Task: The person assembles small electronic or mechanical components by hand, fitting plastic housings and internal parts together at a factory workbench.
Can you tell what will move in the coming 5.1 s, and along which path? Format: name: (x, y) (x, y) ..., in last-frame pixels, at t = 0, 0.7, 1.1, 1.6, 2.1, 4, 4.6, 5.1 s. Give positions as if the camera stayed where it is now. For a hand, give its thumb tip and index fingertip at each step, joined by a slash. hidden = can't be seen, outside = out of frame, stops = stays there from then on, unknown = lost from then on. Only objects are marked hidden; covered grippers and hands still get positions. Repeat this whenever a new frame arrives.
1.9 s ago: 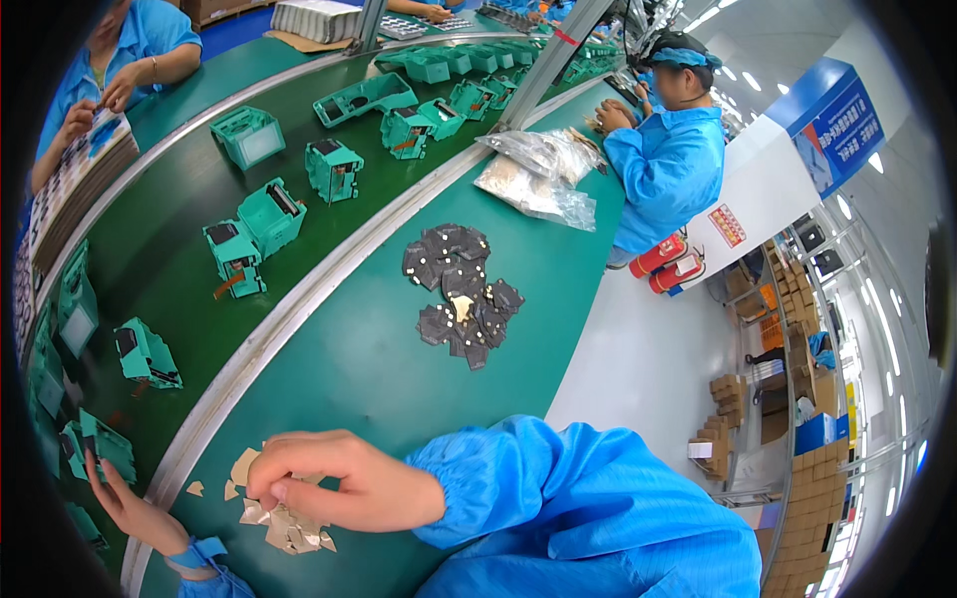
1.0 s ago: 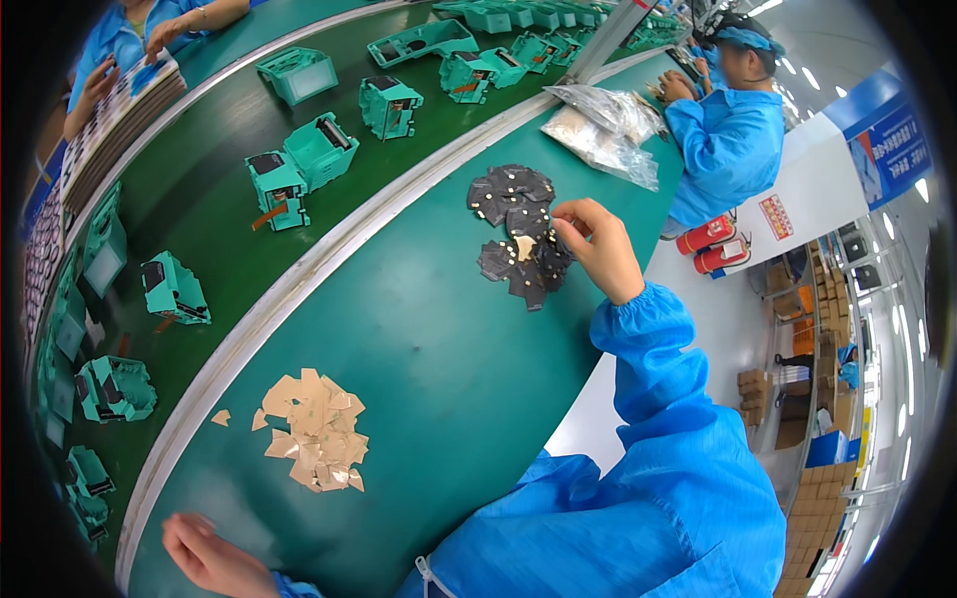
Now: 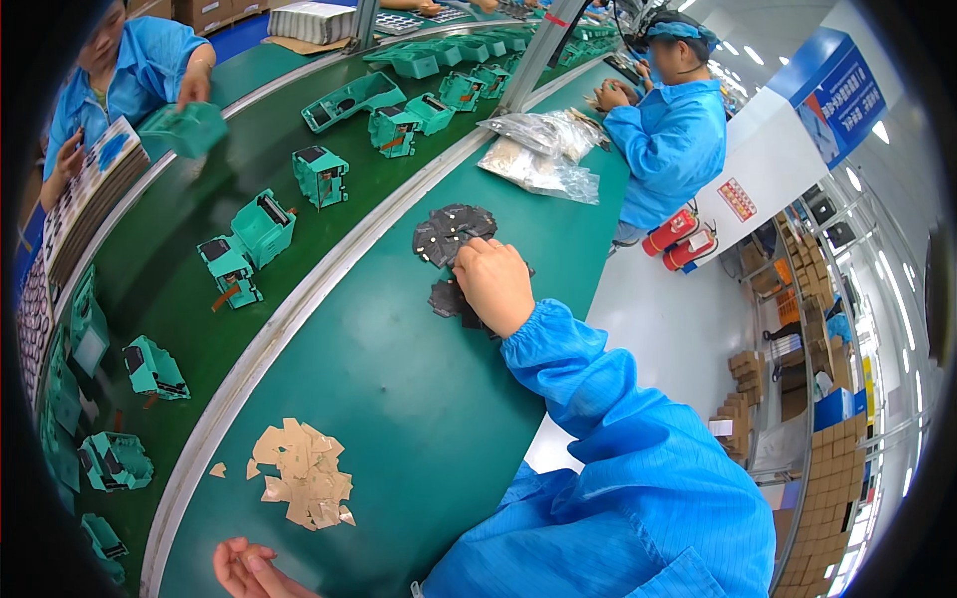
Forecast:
black and orange adhesive flex circuit: (412, 345) (326, 521) (326, 526) (332, 520) (287, 505) (323, 505) (316, 494) (290, 503)
beige backing paper piece: hidden (327, 523) (319, 518) (310, 512) (302, 507) (318, 503) (309, 479) hidden
left hand: (247, 555)/(217, 539) (344, 535)/(323, 514) (335, 531)/(319, 523) (342, 526)/(326, 519) (296, 522)/(289, 515) (336, 512)/(322, 505) (322, 512)/(310, 507) (275, 515)/(272, 471)
right hand: (462, 266)/(467, 269) (330, 515)/(323, 504) (338, 522)/(311, 515) (347, 517)/(325, 510) (335, 462)/(321, 465) (340, 502)/(323, 495) (322, 473)/(310, 466) (327, 481)/(288, 467)

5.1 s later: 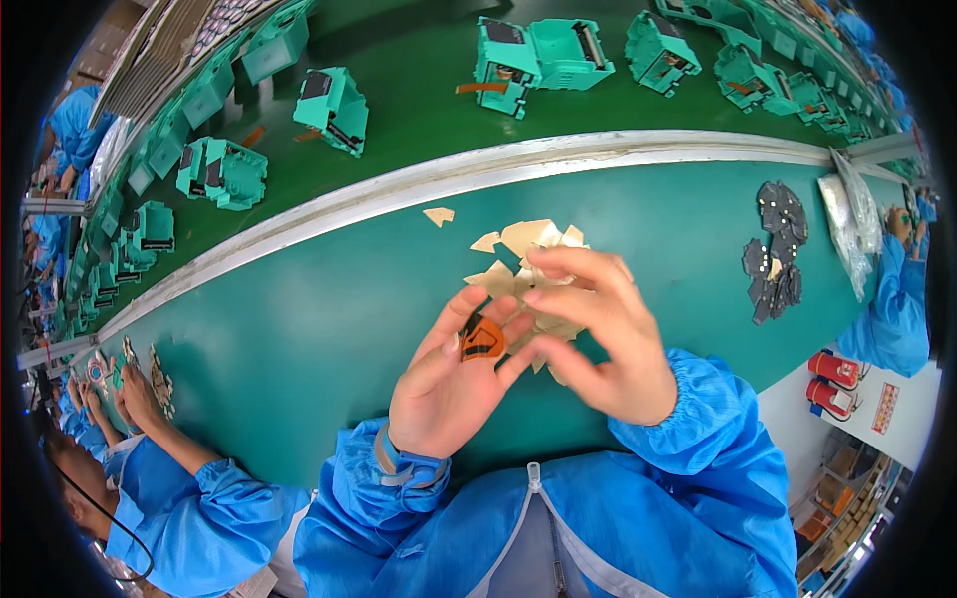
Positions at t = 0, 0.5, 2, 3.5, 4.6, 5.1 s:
green plastic housing: (570, 54) (570, 54) (584, 375) (593, 360) (570, 346) (575, 330)
black and orange adhesive flex circuit: (481, 338) (533, 427) (602, 337) (604, 325) (597, 336) (605, 335)
left hand: (453, 341)/(485, 285) (462, 342)/(523, 301) (581, 375)/(576, 328) (595, 355)/(581, 314) (567, 344)/(542, 312) (584, 364)/(561, 321)
right hand: (546, 345)/(534, 304) (550, 407)/(547, 416) (599, 352)/(628, 323) (597, 334)/(628, 326) (599, 349)/(615, 329) (594, 351)/(620, 331)

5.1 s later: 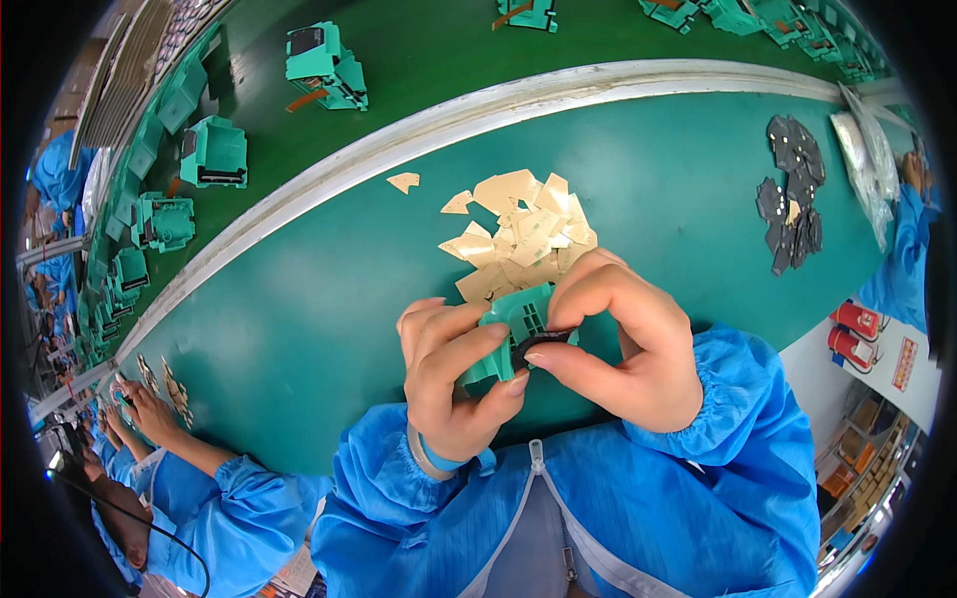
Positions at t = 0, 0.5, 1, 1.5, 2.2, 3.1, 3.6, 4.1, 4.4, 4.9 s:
green plastic housing: (511, 335) (496, 346) (502, 344) (511, 347) (543, 344) (379, 25) (376, 38) stops
black and orange adhesive flex circuit: (541, 344) (531, 358) (534, 355) (541, 367) (553, 357) (354, 16) (361, 27) stops
black and orange adhesive flex circuit: hidden hidden hidden hidden hidden hidden (783, 211) (794, 202) (594, 269) (578, 294)
beige backing paper piece: hidden hidden hidden hidden hidden hidden hidden (801, 202) (594, 269) (576, 294)
left hand: (536, 369)/(493, 324) (528, 395)/(480, 348) (529, 393)/(483, 352) (544, 404)/(472, 373) (553, 414)/(510, 388) (377, 43)/(348, 29) (403, 155)/(347, 101) (469, 265)/(450, 205) (564, 298)/(556, 246) (567, 311)/(571, 288)
right hand: (537, 360)/(564, 336) (527, 380)/(549, 354) (532, 377)/(551, 349) (546, 377)/(556, 358) (538, 394)/(529, 269) (865, 207)/(870, 190) (773, 221)/(784, 197) (789, 214)/(791, 202) (609, 257)/(588, 223) (601, 291)/(601, 264)

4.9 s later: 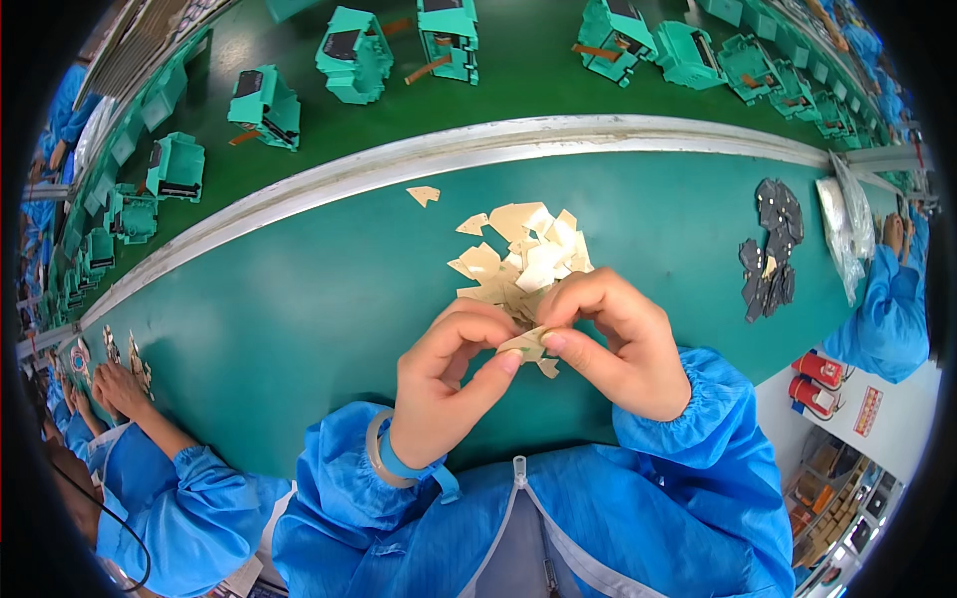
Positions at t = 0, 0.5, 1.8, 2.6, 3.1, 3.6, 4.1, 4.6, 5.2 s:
black and orange adhesive flex circuit: (526, 344) (529, 351) (492, 305) (522, 331) (517, 327) (520, 320) (493, 303) (498, 323) (543, 364)
beige backing paper piece: (525, 344) (529, 347) (510, 322) (525, 327) (514, 321) (518, 316) (549, 273) hidden hidden
left hand: (515, 358)/(520, 338) (519, 359)/(516, 342) (478, 330)/(477, 318) (509, 341)/(507, 324) (508, 345)/(511, 329) unknown
right hand: (551, 344)/(553, 317) (553, 354)/(553, 333) (558, 299)/(560, 293) (555, 317)/(549, 298) (539, 340)/(539, 323) (541, 332)/(542, 320) (573, 282)/(580, 274) (537, 327)/(525, 287) (550, 352)/(554, 347)

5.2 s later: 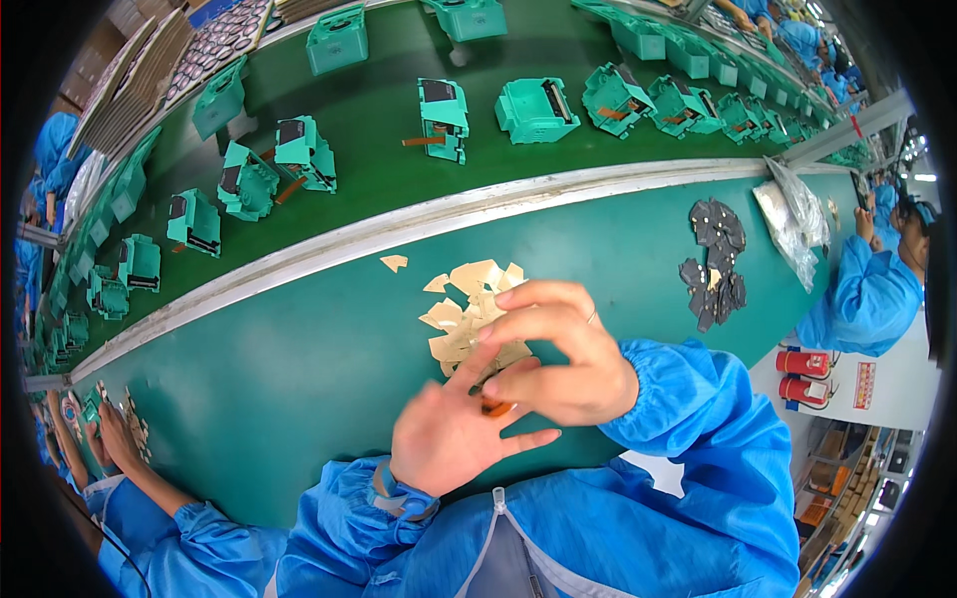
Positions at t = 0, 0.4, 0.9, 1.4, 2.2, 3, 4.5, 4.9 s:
green plastic housing: (537, 109) (531, 105) (540, 243) (526, 366) (539, 373) (542, 366) (523, 349) (522, 356)
black and orange adhesive flex circuit: (496, 404) (524, 63) (593, 131) (550, 207) (559, 328) (564, 334) (546, 390) (551, 364)
left hand: (428, 383)/(500, 339) (471, 363)/(496, 341) (437, 303)/(391, 249) (525, 371)/(523, 310) (537, 363)/(527, 325) (545, 352)/(534, 312) (538, 389)/(488, 346) (544, 397)/(506, 348)
right hand: (502, 394)/(502, 387) (552, 132)/(531, 59) (569, 250)/(607, 135) (549, 307)/(562, 207) (544, 344)/(566, 328) (545, 336)/(568, 329) (552, 391)/(557, 381) (552, 376)/(565, 352)

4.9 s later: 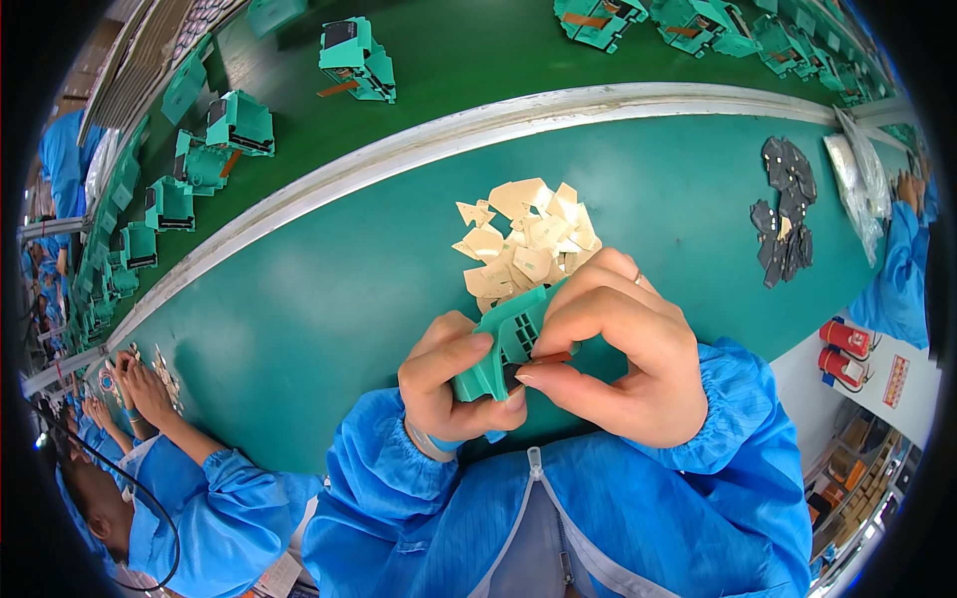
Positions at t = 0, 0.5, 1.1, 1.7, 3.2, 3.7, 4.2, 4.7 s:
green plastic housing: (504, 345) (510, 344) (514, 340) (519, 346) (553, 336) (567, 337) stops
black and orange adhesive flex circuit: (534, 368) (540, 366) (551, 354) (556, 366) (555, 353) (567, 343) (561, 345) (565, 352)
left hand: (535, 392)/(480, 337) (544, 391)/(487, 339) (539, 371)/(521, 355) (552, 378)/(497, 396) (569, 392)/(497, 378) (563, 383)/(508, 379) (524, 398)/(509, 327) (546, 393)/(534, 336)
right hand: (537, 379)/(550, 357) (542, 377)/(564, 358) (554, 368)/(573, 352) (563, 372)/(580, 358) (571, 341)/(539, 244) (557, 381)/(560, 280) (568, 372)/(560, 263) (591, 372)/(570, 267)

